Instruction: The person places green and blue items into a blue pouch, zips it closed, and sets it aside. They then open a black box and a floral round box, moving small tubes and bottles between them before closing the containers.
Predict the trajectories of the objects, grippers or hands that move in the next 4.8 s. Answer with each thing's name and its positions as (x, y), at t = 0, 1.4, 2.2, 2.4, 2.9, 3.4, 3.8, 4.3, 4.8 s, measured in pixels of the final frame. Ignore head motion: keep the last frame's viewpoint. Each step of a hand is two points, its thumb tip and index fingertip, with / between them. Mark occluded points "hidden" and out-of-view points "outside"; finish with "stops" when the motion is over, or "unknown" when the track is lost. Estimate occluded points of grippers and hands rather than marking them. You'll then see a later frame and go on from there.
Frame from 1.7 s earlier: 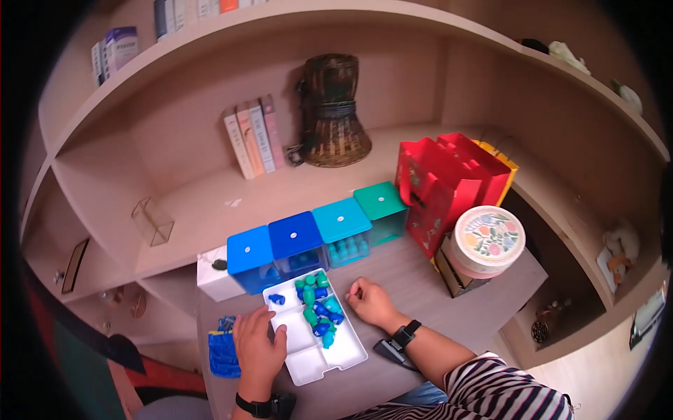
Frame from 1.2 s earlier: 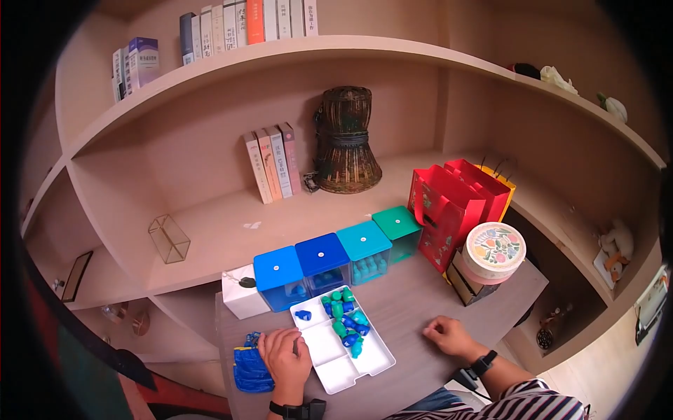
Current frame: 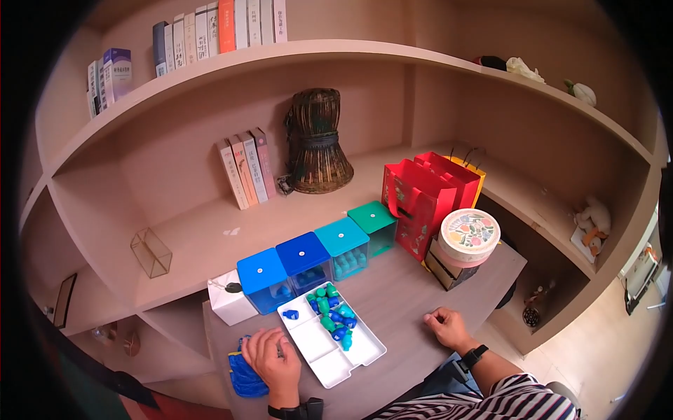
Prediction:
floral oval lid: (469, 232) (449, 306) (435, 303) (432, 307) (434, 309) (440, 312) (441, 311) (437, 316) (428, 344)
pink oval box base: (463, 256) (446, 324) (436, 329) (434, 323) (434, 322) (438, 324) (439, 323) (436, 326) (424, 351)
left hand: (283, 342)/(281, 336) (426, 339)/(410, 298) (413, 326)/(402, 305) (410, 310)/(397, 307) (406, 300)/(397, 306) (414, 304)/(410, 318) (416, 304)/(412, 317) (412, 305)/(411, 317) (413, 312)/(400, 318)
right hand: (427, 318)/(433, 322) (477, 296)/(477, 300) (469, 290)/(462, 297) (467, 292)/(460, 299) (476, 287)/(464, 295) (469, 290)/(461, 293) (470, 287)/(460, 292) (468, 287)/(459, 289) (453, 306)/(449, 304)

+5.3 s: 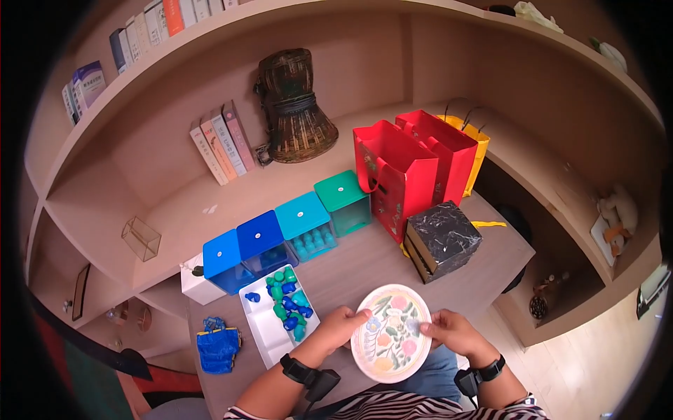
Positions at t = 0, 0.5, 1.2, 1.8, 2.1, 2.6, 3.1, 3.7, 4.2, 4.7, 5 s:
floral oval lid: (391, 333) (390, 314) (322, 274) (220, 254) stops
pink oval box base: (391, 340) (388, 322) (391, 321) (384, 321) stops
white tube: hidden hidden (396, 315) (396, 315) (391, 311) (382, 314) (295, 281) (260, 271) (233, 282) stops
small amber bottle: hidden hidden (385, 324) (385, 324) (385, 324) (385, 324) (385, 324) (385, 324) (382, 327) (383, 329) (366, 306)
left hand: (369, 313)/(360, 325) (361, 293)/(369, 304) (308, 321)/(306, 296) (218, 274)/(224, 266) (224, 285)/(233, 281) (247, 308)/(248, 306) (250, 313)/(244, 309) stops
right hand: (421, 325)/(423, 329) (411, 298)/(401, 299) (416, 296)/(409, 291) (401, 322)/(408, 307) (388, 321)/(402, 298) (390, 318)/(406, 287) (331, 278)/(336, 256) (295, 265)/(303, 243) (378, 317)/(389, 297) (381, 324)/(388, 301) (378, 300)/(379, 282)

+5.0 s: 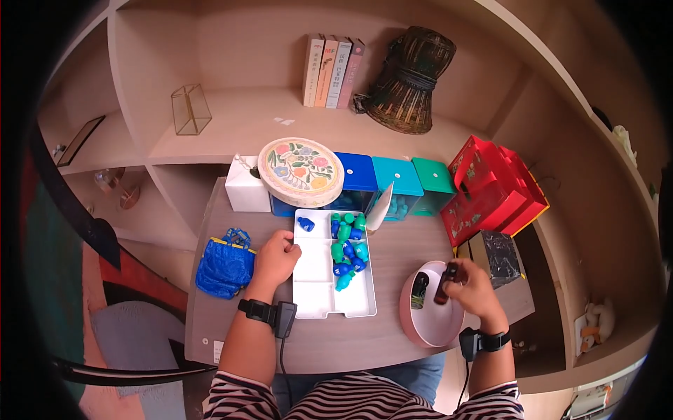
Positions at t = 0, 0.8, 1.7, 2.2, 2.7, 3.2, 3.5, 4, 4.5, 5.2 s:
floral oval lid: (301, 169) (301, 169) (301, 169) (301, 169) (301, 169) (301, 169) (301, 169) (302, 164) (463, 249) (449, 299)
small amber bottle: (446, 285) (388, 222) stops
dark green bottle: (419, 290) (419, 290) (419, 289) (408, 238) (381, 233) stops
right hand: (446, 285)/(450, 270) (390, 226)/(399, 212) (413, 289)/(428, 272) (407, 246)/(419, 224) (381, 240)/(392, 221) (346, 198)/(354, 199) (329, 179)/(345, 189) (325, 179)/(324, 184) (499, 280)/(482, 275) (470, 324)/(466, 324)

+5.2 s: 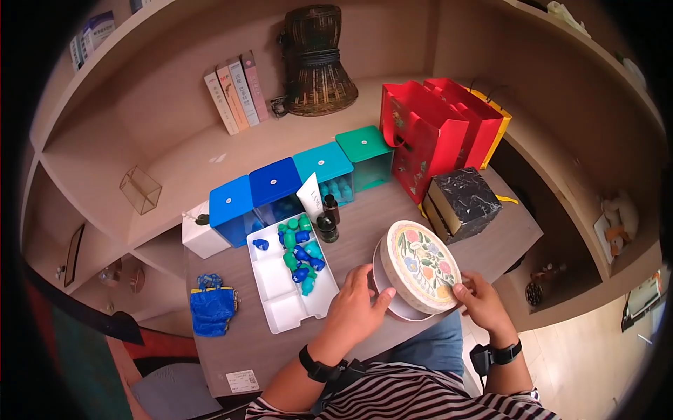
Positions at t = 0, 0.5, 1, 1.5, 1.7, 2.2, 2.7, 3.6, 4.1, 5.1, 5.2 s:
floral oval lid: (424, 265) (414, 269) (415, 273) (415, 276) (414, 276) (413, 280) (414, 280) (427, 305) (354, 140) stops
pink oval box base: (405, 288) (414, 287) (420, 281) (420, 280) (418, 279) (415, 279) (414, 283) (425, 311) (351, 178) (355, 164) (355, 164)
left hand: (393, 292)/(368, 266) (388, 280)/(368, 271) (389, 286)/(370, 270) (383, 269)/(367, 260) (383, 257)/(372, 266) (384, 244)/(373, 261) (388, 252)/(376, 256) (365, 322)/(360, 301) (293, 352)/(295, 341) (298, 354)/(298, 341) (304, 355)/(304, 341)
right hand: (455, 285)/(456, 283) (442, 280)/(442, 273) (438, 300)/(452, 275) (441, 263)/(451, 237) (432, 257)/(438, 233) (428, 238)/(425, 240) (428, 239)/(427, 244) (448, 270)/(439, 252) (395, 142)/(380, 157) (477, 195)/(480, 191) (497, 202)/(501, 202)

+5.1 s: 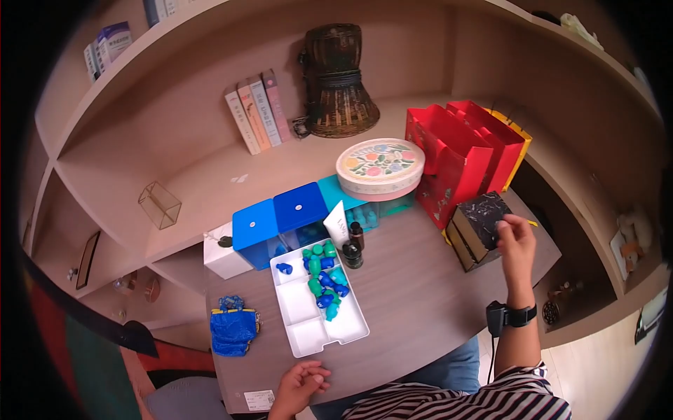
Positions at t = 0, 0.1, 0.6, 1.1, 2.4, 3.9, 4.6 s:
black marble-pattern box: (483, 224) (483, 224) (489, 225) (488, 226) (415, 305) (420, 318) (417, 320)
left hand: (319, 377)/(319, 364) (325, 378)/(326, 364) (333, 376)/(334, 362) (333, 374)/(334, 361) (401, 361)/(403, 333) (337, 330)/(329, 320) (355, 362)/(347, 339)
right hand: (500, 222)/(503, 218) (519, 228)/(522, 227) (521, 223)/(514, 232) (518, 225)/(516, 236) (446, 304)/(449, 303) (444, 318)/(447, 298) (442, 318)/(448, 291)

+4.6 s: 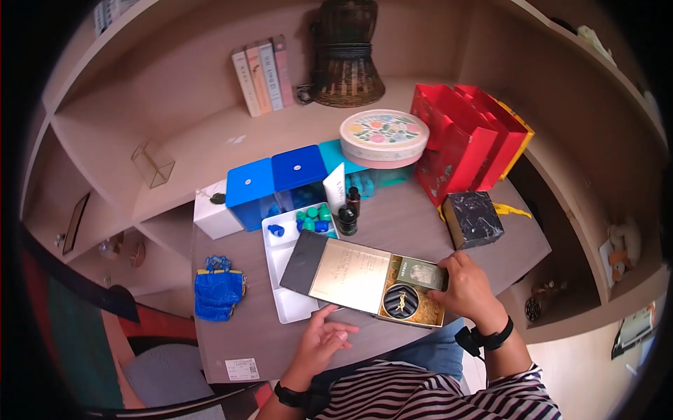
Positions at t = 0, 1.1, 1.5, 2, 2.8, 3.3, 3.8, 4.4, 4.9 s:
small green carton: (421, 274) (378, 195) stops
round black tin: (401, 301) (401, 301) (401, 301) (404, 309) (412, 278) (387, 227) (372, 224) (375, 224) (378, 224)
left hand: (344, 331)/(336, 307) (350, 337)/(349, 319) (350, 337)/(349, 320) (350, 337)/(349, 320) (349, 334)/(349, 320) (347, 334)/(347, 319) (348, 334)/(349, 320) (348, 334)/(348, 320) (381, 349)/(380, 333)
right hand: (435, 293)/(443, 266) (376, 205)/(392, 176) (383, 208)/(394, 190) (415, 311)/(406, 292) (422, 301)/(413, 266) (388, 242)/(394, 214) (382, 238)/(391, 225) (395, 200)/(381, 219) (444, 274)/(446, 270)

